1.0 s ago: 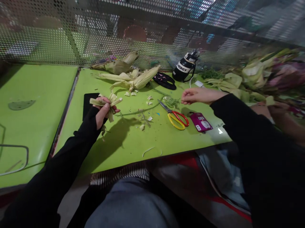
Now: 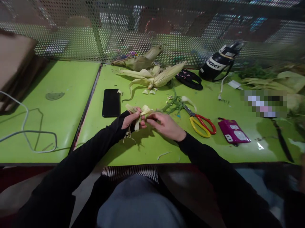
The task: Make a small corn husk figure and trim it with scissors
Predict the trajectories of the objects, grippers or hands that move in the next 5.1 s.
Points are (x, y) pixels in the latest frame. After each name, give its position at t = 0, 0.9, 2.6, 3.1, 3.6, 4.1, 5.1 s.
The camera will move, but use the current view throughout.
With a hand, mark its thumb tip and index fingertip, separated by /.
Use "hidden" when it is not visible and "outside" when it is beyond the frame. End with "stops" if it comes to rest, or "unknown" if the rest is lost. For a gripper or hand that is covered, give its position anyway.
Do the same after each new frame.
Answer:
small corn husk figure: (140, 115) (143, 120) hidden (144, 117) (146, 124) (143, 118) (146, 120)
left hand: (145, 111)/(140, 111) (152, 115)/(144, 117) unknown
right hand: (146, 121)/(146, 121) (146, 125)/(145, 114) (144, 121)/(143, 124) (143, 116)/(146, 117) (148, 115)/(148, 120) (146, 122)/(147, 127) (144, 108)/(145, 113)

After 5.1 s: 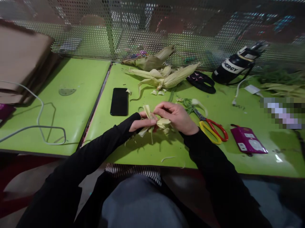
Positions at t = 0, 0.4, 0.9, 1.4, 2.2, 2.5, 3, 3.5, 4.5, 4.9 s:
small corn husk figure: (154, 122) (141, 110) (154, 118) stops
left hand: (158, 122)/(156, 122) (146, 105)/(142, 106) (156, 118)/(152, 117) (158, 121)/(153, 122) (157, 119)/(151, 118) (156, 119)/(152, 119) (154, 119)/(152, 119) (155, 121)/(152, 121) (154, 118)/(150, 121) (153, 119)/(150, 120)
right hand: (153, 109)/(154, 115) (147, 119)/(149, 120) (159, 107)/(159, 114) (153, 112)/(154, 114) (156, 115)/(154, 110) (155, 117)/(153, 116) (156, 113)/(155, 114) (156, 112)/(158, 111) (158, 117)/(156, 120) (157, 110)/(157, 115)

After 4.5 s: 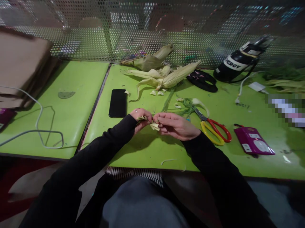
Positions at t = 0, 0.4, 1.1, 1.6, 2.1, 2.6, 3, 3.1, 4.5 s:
small corn husk figure: (151, 123) (152, 121) (150, 121) (152, 125) (149, 126) (141, 124) (142, 126) (142, 126) (147, 141)
green twine: (184, 106) (185, 106) (185, 106) (186, 106) (185, 107) (179, 107) (178, 108) (178, 109) (172, 115)
left hand: (153, 120)/(149, 122) (152, 120)/(149, 121) (149, 118)/(147, 120) (153, 123)/(149, 126) (151, 119)/(149, 120) (137, 99)/(132, 105) (141, 104)/(139, 108) (139, 104)/(137, 108) (143, 135)/(142, 134)
right hand: (156, 119)/(155, 122) (155, 112)/(155, 116) (154, 121)/(151, 120) (154, 120)/(154, 123) (150, 120)/(154, 124) (146, 127)/(145, 129) (146, 127)/(145, 125) (147, 126)/(145, 125) (148, 144)/(148, 140)

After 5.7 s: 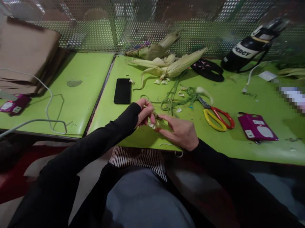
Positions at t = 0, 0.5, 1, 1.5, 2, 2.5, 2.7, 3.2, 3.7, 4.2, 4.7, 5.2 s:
small corn husk figure: (152, 122) (168, 118) (151, 119) (157, 144) (152, 136) (158, 123) (162, 114) (163, 120) (166, 126) (160, 125) (160, 124) (156, 119)
green twine: (179, 99) (186, 93) (183, 96) (181, 96) (178, 97) (185, 90) (179, 91) (183, 93) (183, 94) (183, 96) (183, 97) (182, 98)
left hand: (156, 107)/(150, 112) (161, 104)/(153, 108) (145, 110)/(141, 118) (157, 117)/(152, 127) (162, 117)/(151, 126) (164, 115)/(158, 117) (160, 106)/(159, 113) (163, 113)/(154, 109) (166, 117)/(158, 112) (160, 117)/(158, 114) (160, 116)/(162, 113) (152, 109)/(150, 111)
right hand: (155, 127)/(156, 118) (175, 101)/(173, 110) (165, 120)/(163, 124) (168, 130)/(171, 137) (160, 133)/(167, 142) (157, 107)/(155, 103) (166, 105)/(165, 100) (164, 108)/(161, 107) (162, 114)/(163, 117) (162, 115)/(160, 113) (161, 117)/(160, 119) (171, 128)/(172, 132)

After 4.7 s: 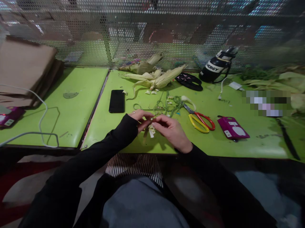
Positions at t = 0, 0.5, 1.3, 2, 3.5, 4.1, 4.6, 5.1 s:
small corn husk figure: (151, 129) (147, 125) (148, 130) (149, 113) (150, 112) (151, 112) (148, 110) (144, 110)
left hand: (150, 121)/(152, 119) (144, 116)/(142, 117) (147, 112)/(144, 118) (150, 111)/(150, 109) unknown
right hand: (151, 123)/(150, 124) (160, 131)/(161, 135) (157, 119)/(158, 123) (161, 107)/(162, 107) (151, 110)/(153, 109) (153, 110)/(154, 110) (149, 109)/(151, 109) (152, 107)/(153, 107)

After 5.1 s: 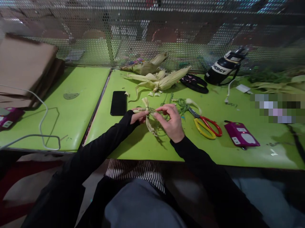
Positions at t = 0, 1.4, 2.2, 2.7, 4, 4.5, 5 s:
green twine: (175, 104) (175, 104) (174, 105) hidden (169, 113) stops
red and yellow scissors: (203, 124) (203, 124) (203, 124) (203, 124) (201, 121) (216, 116) (207, 132)
left hand: (150, 110)/(146, 112) (155, 117)/(151, 115) (152, 116)/(148, 112) (152, 113)/(145, 110) (153, 115)/(147, 112) (149, 111)/(148, 112) (151, 111)/(148, 110)
right hand: (156, 111)/(157, 111) (155, 116)/(155, 117) (156, 111)/(156, 114) unknown

